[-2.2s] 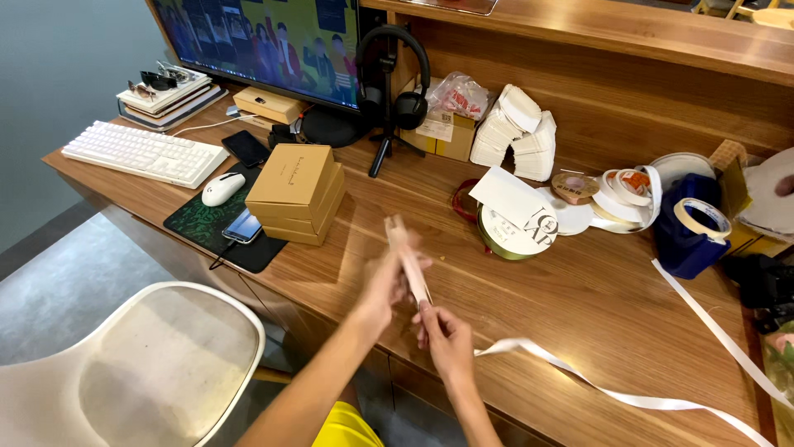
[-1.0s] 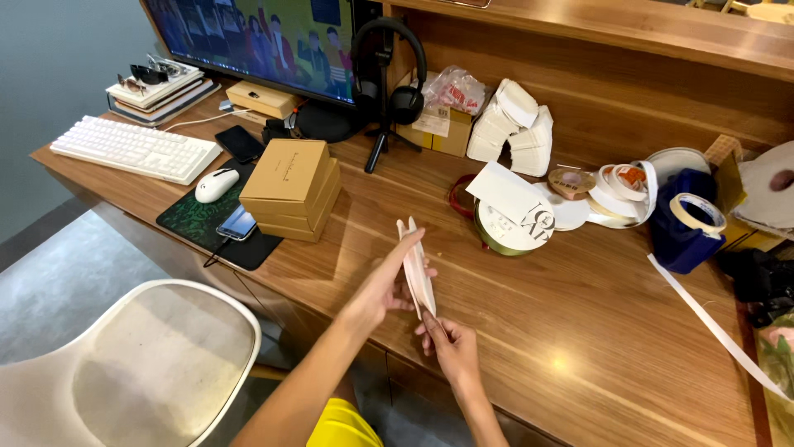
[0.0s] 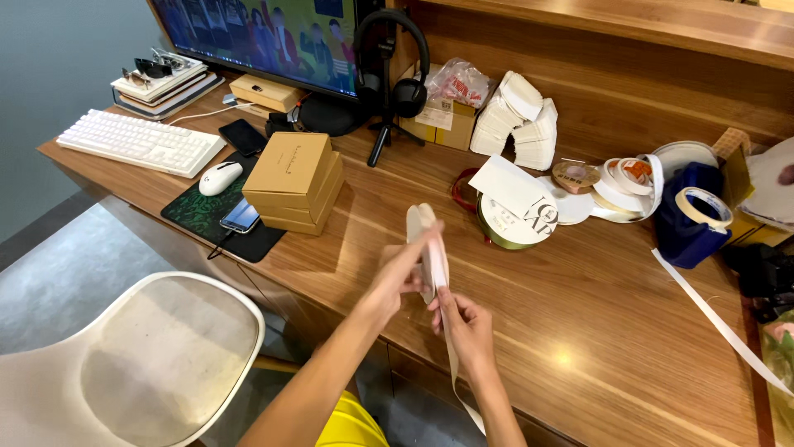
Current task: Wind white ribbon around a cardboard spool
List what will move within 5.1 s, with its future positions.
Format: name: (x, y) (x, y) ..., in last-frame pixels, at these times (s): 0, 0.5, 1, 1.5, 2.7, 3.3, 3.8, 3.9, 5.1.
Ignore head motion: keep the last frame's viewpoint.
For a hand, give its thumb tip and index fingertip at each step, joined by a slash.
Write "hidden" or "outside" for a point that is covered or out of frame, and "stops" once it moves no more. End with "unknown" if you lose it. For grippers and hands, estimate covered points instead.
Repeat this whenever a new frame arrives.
white cardboard ribbon spool: (428, 252) (460, 263) (494, 261) (533, 253) (506, 255) (499, 262) (499, 263) (511, 257) (499, 254)
long white ribbon: (462, 391) (490, 398) (508, 406) (733, 316) (755, 341) (759, 341) outside outside outside
left hand: (437, 230)/(439, 256) (480, 243)/(477, 265) (525, 269)/(511, 278) (564, 279)/(539, 285) (537, 254)/(522, 274) (522, 239)/(519, 265) (507, 224)/(514, 254) (523, 247)/(527, 271) (527, 278)/(515, 280)
right hand: (441, 293)/(427, 308) (476, 286)/(460, 308) (508, 293)/(490, 314) (527, 295)/(510, 318) (512, 303)/(492, 314) (509, 299)/(487, 319) (504, 303)/(483, 318) (508, 305)/(487, 318) (503, 298)/(483, 312)

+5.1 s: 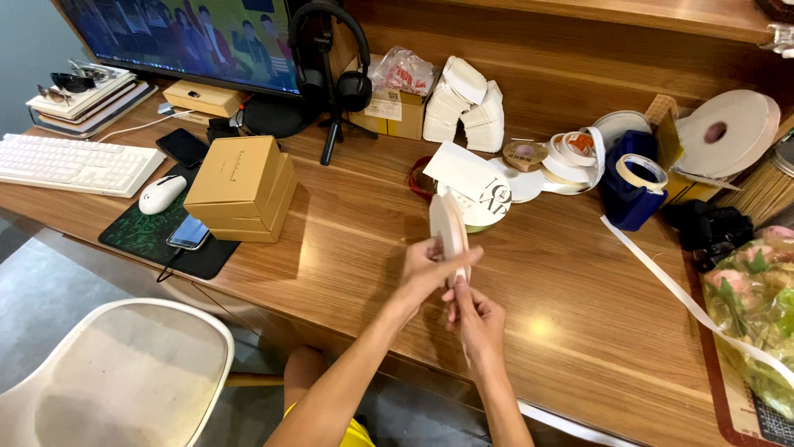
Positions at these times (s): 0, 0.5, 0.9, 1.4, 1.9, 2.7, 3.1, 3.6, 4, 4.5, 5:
white cardboard ribbon spool: (449, 238) (445, 240) (457, 239) (435, 245) (436, 227) (451, 238) (446, 254) (448, 244) (442, 247) (433, 243) (433, 244)
long white ribbon: (564, 425) (561, 405) (592, 396) (593, 402) (585, 396) (590, 406) (593, 408) (600, 414) (647, 433) (668, 411) (658, 382)
left hand: (477, 258)/(468, 261) (478, 256)/(464, 254) (486, 271)/(473, 260) (435, 209)/(448, 231) (451, 207)/(454, 227) (488, 265)/(469, 258) (460, 215)/(451, 244) (475, 242)/(461, 254) (450, 210)/(458, 239) (433, 203)/(447, 232) (433, 202)/(445, 231)
right hand: (459, 280)/(442, 297) (462, 280)/(445, 298) (462, 282)/(444, 301) (469, 276)/(454, 285) (453, 286)/(453, 279) (457, 281)/(451, 289) (452, 276)/(446, 279) (455, 276)/(450, 276) (447, 280)/(436, 284) (445, 287)/(433, 289) (443, 289)/(431, 294)

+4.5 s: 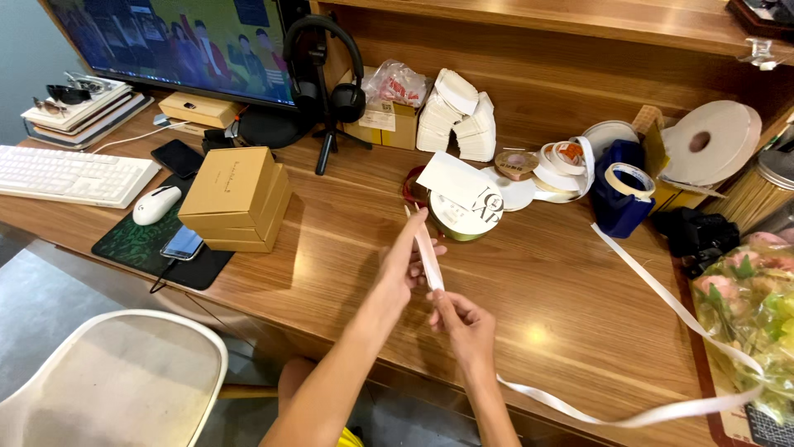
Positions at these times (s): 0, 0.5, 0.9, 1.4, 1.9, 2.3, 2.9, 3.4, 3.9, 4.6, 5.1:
white cardboard ribbon spool: (426, 251) (425, 252) (426, 251) (426, 253) (427, 248) (434, 249) (447, 249) (433, 258) (421, 244) (419, 249) (415, 241)
long white ribbon: (658, 415) (647, 386) (645, 372) (629, 356) (621, 356) (563, 321) (573, 335) (540, 319) (544, 330) (541, 331) (537, 335)
left hand: (425, 211)/(440, 239) (425, 211)/(437, 238) (431, 222)/(441, 239) (437, 226)/(445, 249) (431, 223)/(437, 238) (454, 279)/(448, 263) (460, 292)/(447, 259) (427, 228)/(435, 242) (427, 219)/(429, 237) (440, 253)/(431, 250) (433, 234)/(425, 238)
right hand: (438, 295)/(426, 297) (436, 296)/(425, 302) (438, 294)/(426, 301) (440, 293)/(428, 297) (445, 293)/(432, 298) (439, 295)/(427, 302) (438, 301)/(423, 307) (431, 305)/(418, 312) stops

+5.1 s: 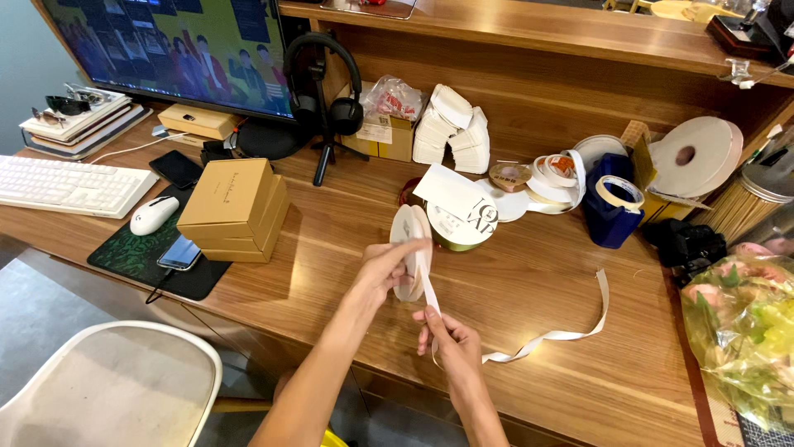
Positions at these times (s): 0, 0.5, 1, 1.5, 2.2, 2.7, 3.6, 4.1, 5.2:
white cardboard ribbon spool: (411, 252) (416, 262) (423, 258) (428, 257) (420, 256) (410, 256) (406, 251) (408, 247) (420, 251)
long white ribbon: (531, 345) (526, 349) (522, 352) (506, 370) (487, 381) (429, 369) (420, 367) (424, 368) (428, 369)
left hand: (429, 245)/(421, 249) (415, 216)/(421, 253) (441, 253)/(433, 264) (444, 245)/(438, 261) (428, 227)/(431, 241) (412, 208)/(423, 239) (406, 206)/(420, 241) (422, 219)/(424, 238) (436, 246)/(434, 254)

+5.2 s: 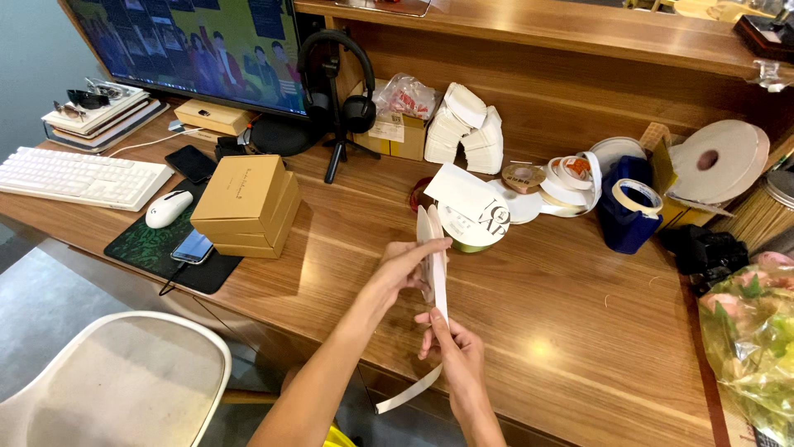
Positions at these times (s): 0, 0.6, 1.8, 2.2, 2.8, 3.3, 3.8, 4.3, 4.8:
white cardboard ribbon spool: (431, 252) (427, 258) (422, 249) (425, 248) (426, 254) (421, 259) (430, 260) (429, 273) (437, 284)
long white ribbon: (435, 371) (442, 333) (442, 304) (441, 301) (434, 300) (431, 299) (440, 302) (432, 309) hidden
left hand: (447, 247)/(444, 255) (438, 274)/(437, 256) (435, 216)/(426, 244) (447, 248)/(439, 247) (431, 213)/(434, 251) (427, 219)/(434, 245) (449, 257)/(444, 264) (435, 228)/(443, 257) (437, 240)/(450, 268)
right hand: (434, 311)/(414, 318) (432, 313)/(411, 324) (437, 311)/(415, 322) (440, 312)/(413, 326) (437, 319)/(412, 334) (434, 320)/(410, 332) (439, 320)/(413, 331) (442, 321)/(417, 331) (438, 319)/(443, 295)

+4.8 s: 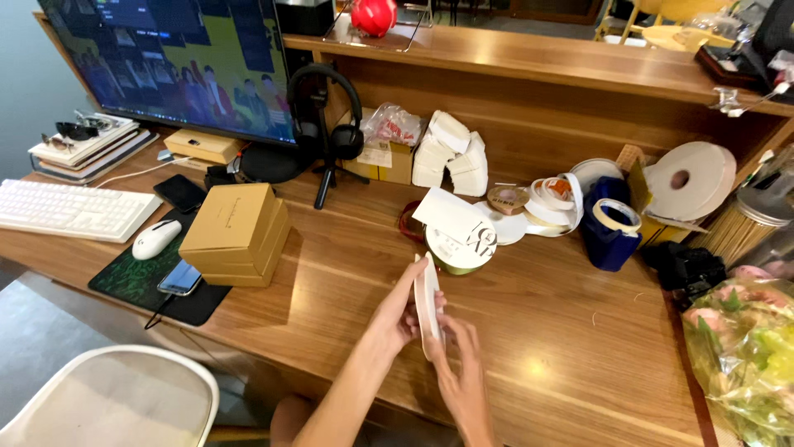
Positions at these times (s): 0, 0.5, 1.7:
white cardboard ribbon spool: (428, 307) (456, 327) (502, 290)
left hand: (427, 263)/(441, 289) (470, 356)/(464, 345) (358, 394)/(400, 405)
right hand: (431, 341)/(435, 316) (489, 372)/(498, 354) (361, 378)/(345, 357)

